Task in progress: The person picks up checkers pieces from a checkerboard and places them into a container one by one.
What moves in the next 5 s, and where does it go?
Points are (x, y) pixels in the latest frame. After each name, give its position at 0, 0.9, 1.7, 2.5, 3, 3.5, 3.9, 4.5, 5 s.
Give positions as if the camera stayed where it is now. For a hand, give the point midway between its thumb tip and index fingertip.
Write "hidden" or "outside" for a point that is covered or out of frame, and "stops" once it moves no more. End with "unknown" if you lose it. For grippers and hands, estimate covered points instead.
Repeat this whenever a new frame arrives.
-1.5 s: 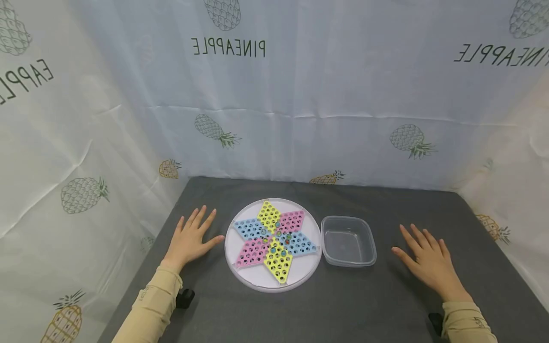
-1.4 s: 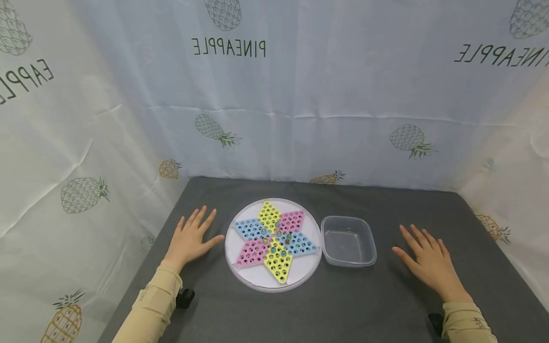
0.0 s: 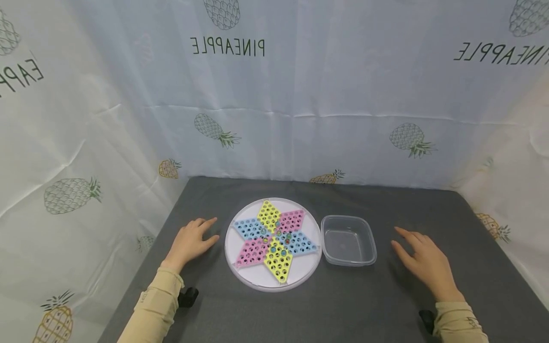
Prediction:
blue glass marble: (283, 252) (283, 252) (283, 252) (283, 252) (283, 252) (285, 251) (285, 251) (289, 242) (307, 235)
left hand: (214, 230) (218, 228) (223, 232) (224, 235) stops
right hand: (397, 239) (374, 232) (322, 232) (292, 246) (283, 252) (283, 256) (283, 257) (289, 246) (309, 239)

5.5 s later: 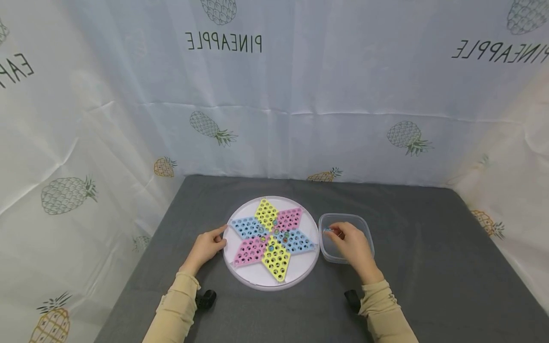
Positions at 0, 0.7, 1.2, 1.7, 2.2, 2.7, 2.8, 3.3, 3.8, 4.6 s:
blue glass marble: (326, 232) (326, 231) (326, 230) (324, 245) stops
right hand: (329, 235) (329, 239) (328, 237) (329, 235) (319, 229) (290, 234) (284, 237) (268, 247) stops

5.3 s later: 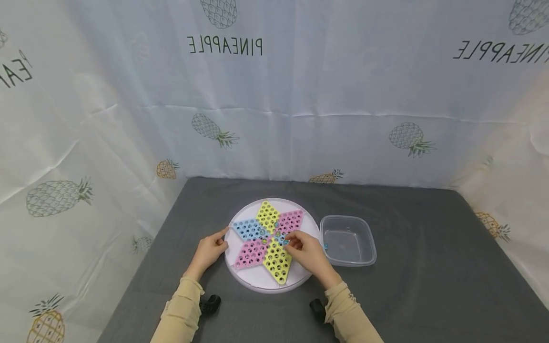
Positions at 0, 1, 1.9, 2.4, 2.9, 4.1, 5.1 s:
blue glass marble: (286, 243) (323, 234) (325, 236) (325, 231) stops
right hand: (285, 247) (323, 237) (329, 235) (327, 233) (315, 231) (283, 245) (285, 248)

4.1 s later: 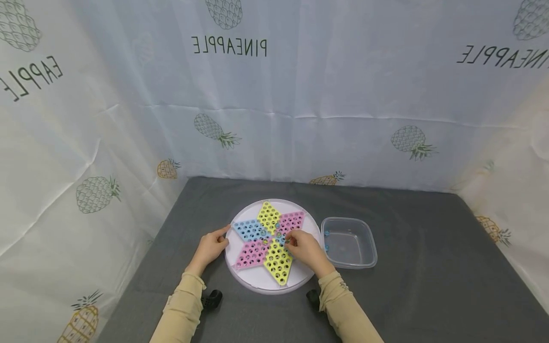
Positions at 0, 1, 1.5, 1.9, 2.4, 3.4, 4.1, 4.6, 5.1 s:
orange glass marble: (287, 242) (287, 243) (288, 240) (289, 237) (297, 233) (321, 230) (331, 235) (329, 235) (326, 237)
right hand: (285, 246) (286, 249) (286, 247) (288, 243) (296, 238) (323, 236) (333, 238) stops

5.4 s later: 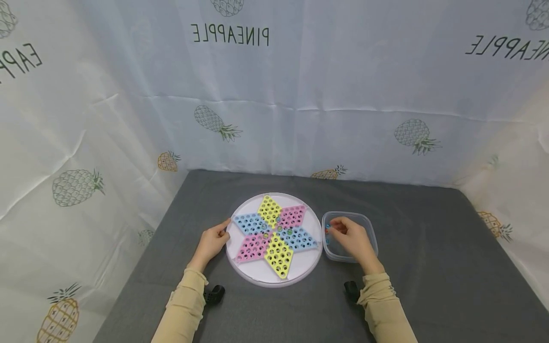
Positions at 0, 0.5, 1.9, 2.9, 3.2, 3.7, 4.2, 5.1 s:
green glass marble: (289, 232) (289, 232) (290, 230) (290, 231) (290, 231) (290, 229) (291, 225) (306, 225)
right hand: (331, 229) (320, 226) (289, 233) (289, 234) (289, 234) (287, 232) (288, 227) (305, 228)

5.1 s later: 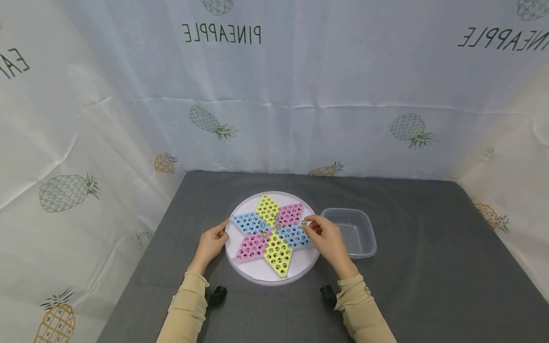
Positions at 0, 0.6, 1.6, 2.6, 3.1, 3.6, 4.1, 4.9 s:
green glass marble: (305, 223) (321, 225) (334, 220) (331, 223) stops
right hand: (304, 227) (322, 229) (336, 222) (337, 222) (334, 218) (322, 214) (302, 215) (279, 226)

